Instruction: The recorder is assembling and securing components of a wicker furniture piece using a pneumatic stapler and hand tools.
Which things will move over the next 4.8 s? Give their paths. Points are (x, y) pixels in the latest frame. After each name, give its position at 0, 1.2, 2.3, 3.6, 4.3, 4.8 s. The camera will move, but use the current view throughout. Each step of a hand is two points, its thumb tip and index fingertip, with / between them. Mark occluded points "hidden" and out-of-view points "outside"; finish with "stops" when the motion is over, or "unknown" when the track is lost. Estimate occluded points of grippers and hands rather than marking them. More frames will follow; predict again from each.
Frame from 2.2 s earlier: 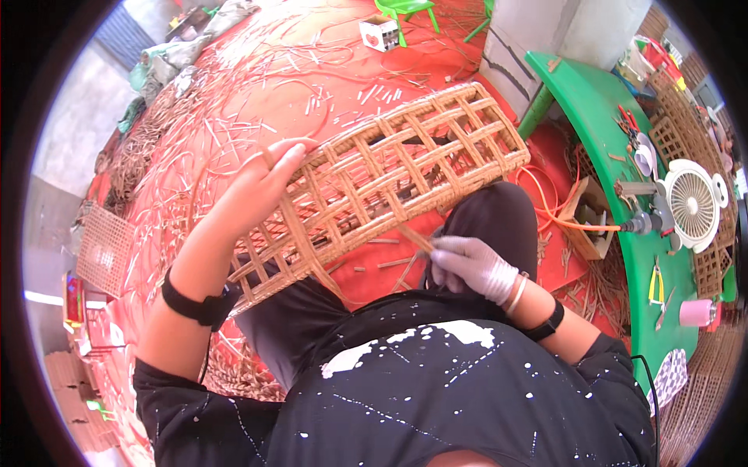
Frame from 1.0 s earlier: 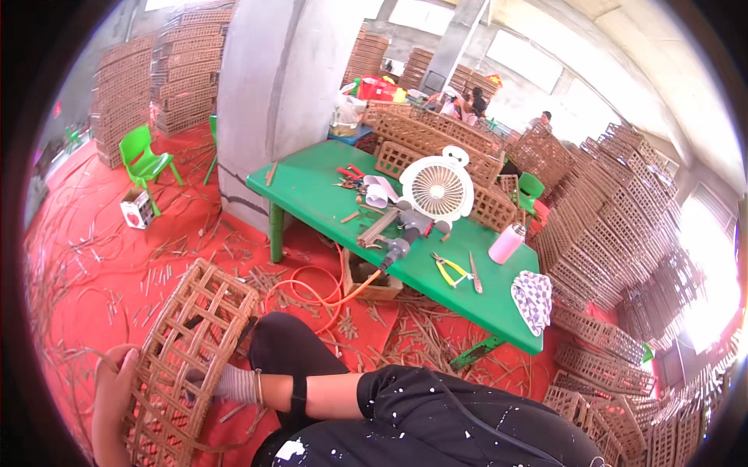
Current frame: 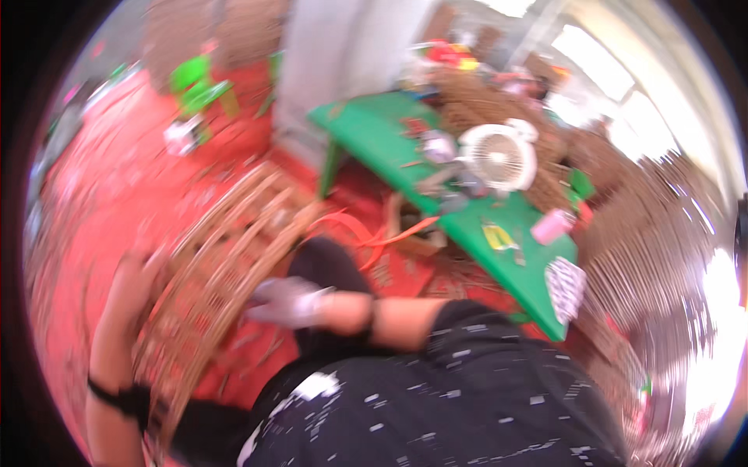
woven wicker lattice frame: (216, 298) (203, 297) (194, 335) (223, 253) (233, 250) (238, 244)
flat wicker strip: hidden (305, 314) (305, 314) hidden (345, 281) (342, 280)
long wicker strip: hidden (139, 230) (162, 230) hidden hidden hidden
left hand: (168, 244)/(164, 268) (170, 227)/(164, 249) (187, 231)/(189, 246) (142, 240)/(143, 245) (177, 269)/(173, 263) (173, 271)/(172, 260)
right hand: (258, 312)/(250, 299) (466, 157)/(468, 149) (476, 191)/(467, 198) (180, 253)/(184, 263) (187, 260)/(190, 272) (187, 266)/(189, 273)

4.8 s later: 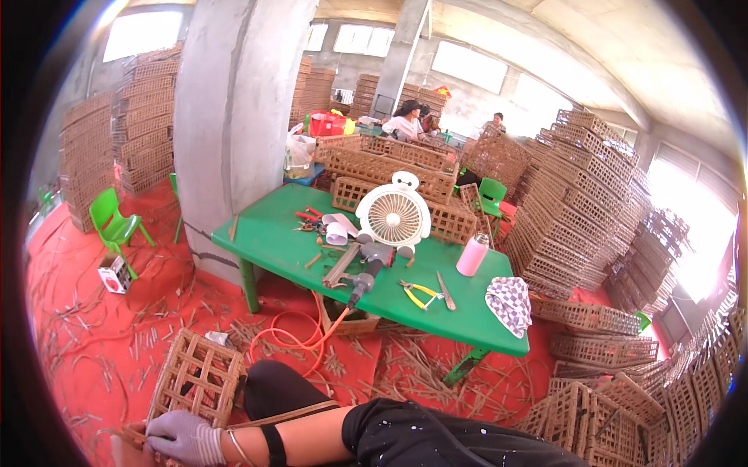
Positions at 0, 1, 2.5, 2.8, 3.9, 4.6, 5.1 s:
woven wicker lattice frame: (189, 403) (191, 403) hidden hidden outside (189, 463) (185, 461)
flat wicker strip: (280, 416) (281, 417) (279, 417) (278, 417) (166, 407) (190, 434) (177, 429)
right hand: (154, 441)/(159, 443) (154, 440)/(165, 447) (156, 445)/(164, 450) (155, 447)/(164, 449) (163, 413)/(167, 423) (169, 431)/(182, 441) (161, 425)/(171, 433)

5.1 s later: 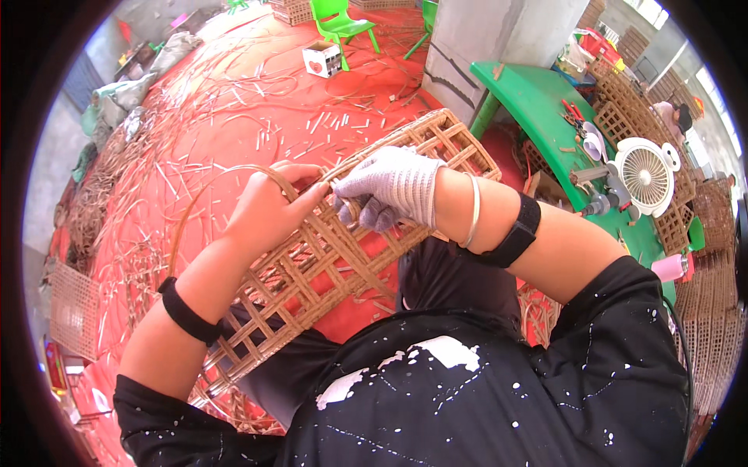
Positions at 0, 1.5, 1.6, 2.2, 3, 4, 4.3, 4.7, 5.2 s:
woven wicker lattice frame: (325, 243) (331, 207) (353, 196) (336, 193) (331, 244) (373, 198) (363, 199) (354, 203) (365, 198)
flat wicker strip: (348, 205) hidden hidden hidden (414, 255) (463, 272) stops
long wicker strip: (278, 179) hidden hidden (264, 149) (290, 170) (275, 180) (271, 176) (272, 174) (277, 171)
left hand: (324, 188)/(317, 176) (286, 161)/(285, 168) (308, 157)/(306, 159) (302, 144)/(303, 140) (326, 172)/(327, 164) (312, 175)/(318, 172) (305, 169)/(310, 167) (306, 163)/(312, 164) (309, 164)/(313, 165)
right hand: (336, 190)/(339, 205) (415, 230)/(412, 215) (415, 234)/(412, 223) (358, 209)/(356, 202) (430, 265)/(432, 267) (578, 259)/(576, 260) (568, 197)/(599, 168) (380, 255)/(402, 150) (403, 314)/(397, 306)

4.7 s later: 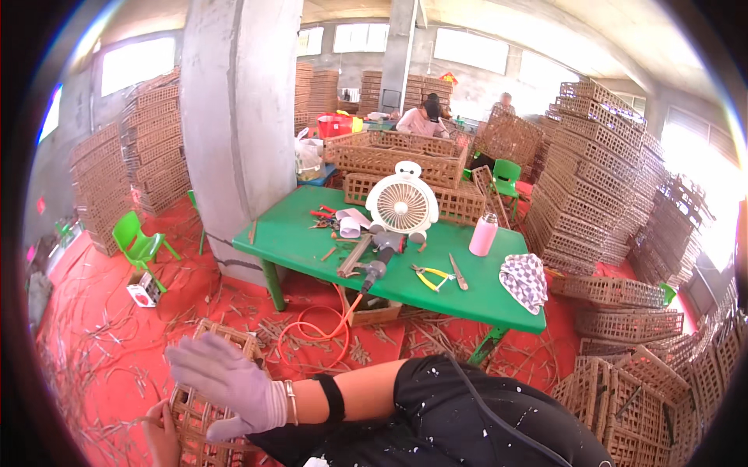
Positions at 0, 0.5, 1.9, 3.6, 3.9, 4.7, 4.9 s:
woven wicker lattice frame: (208, 414) (211, 407) (213, 415) (218, 414) (213, 396) (215, 415) (211, 440)
left hand: (164, 405)/(169, 403) (165, 405)/(169, 403) (168, 411)/(169, 405) (172, 424)/(173, 419) (168, 419)/(167, 413) (174, 400)/(175, 395) (179, 407)/(180, 399)
right hand: (225, 440)/(188, 376) (302, 462)/(295, 460) (325, 386)/(325, 388) (391, 251)/(389, 252) (391, 250)/(403, 260) (241, 420)/(242, 424) (246, 429)/(240, 429)

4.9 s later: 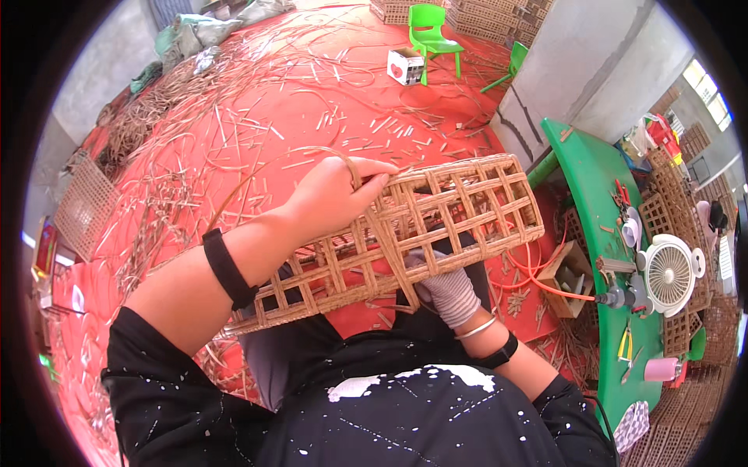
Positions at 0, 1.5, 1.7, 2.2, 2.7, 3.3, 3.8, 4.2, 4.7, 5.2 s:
woven wicker lattice frame: (368, 239) (381, 237) (379, 240) (399, 233) (402, 231) (369, 245) (359, 254) (354, 259) (346, 259) (345, 259)
gray pneumatic stapler: (624, 284) (624, 284) (624, 284) (624, 284) (614, 281) (627, 291) (577, 200) (485, 216) (482, 210) (477, 212)
long wicker strip: (348, 165) (340, 174) (338, 176) (305, 175) (325, 167) (349, 159) (359, 154) (368, 151) (372, 142) (372, 139)
left hand: (379, 180)/(385, 175) (383, 196)/(383, 181) (383, 195)/(384, 183) (358, 185)/(361, 178) (353, 183)/(355, 176) (388, 185)/(389, 176) (385, 184)/(385, 175) (394, 179)/(391, 175) (401, 167)/(395, 173) (401, 168)/(387, 183)
right hand: (409, 265)/(401, 256) (395, 233)/(385, 229) (394, 234)/(385, 231) (476, 283)/(467, 283) (628, 295)/(620, 291) (635, 274)/(630, 279) (573, 250)/(574, 244) (474, 260)/(487, 246) (466, 248)/(484, 244) (462, 241)/(484, 243)

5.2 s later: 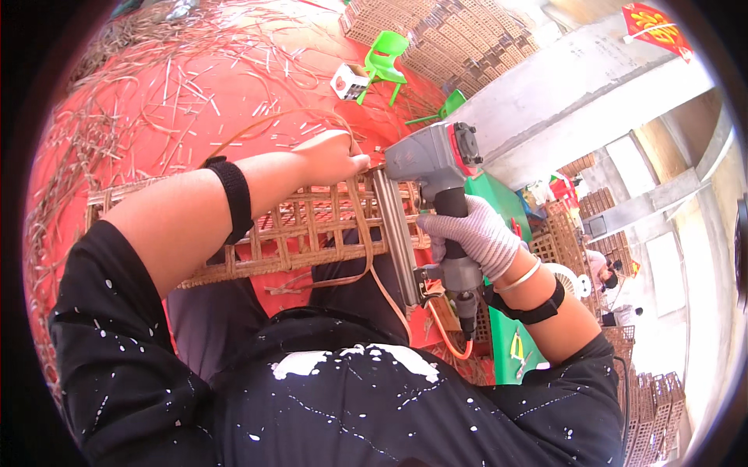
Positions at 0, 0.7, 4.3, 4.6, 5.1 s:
woven wicker lattice frame: (292, 231) (302, 226) (288, 211) stops
gray pneumatic stapler: (430, 204) (500, 263) (512, 304) stops
right hand: (422, 220)/(434, 226) (492, 286)/(488, 286) unknown

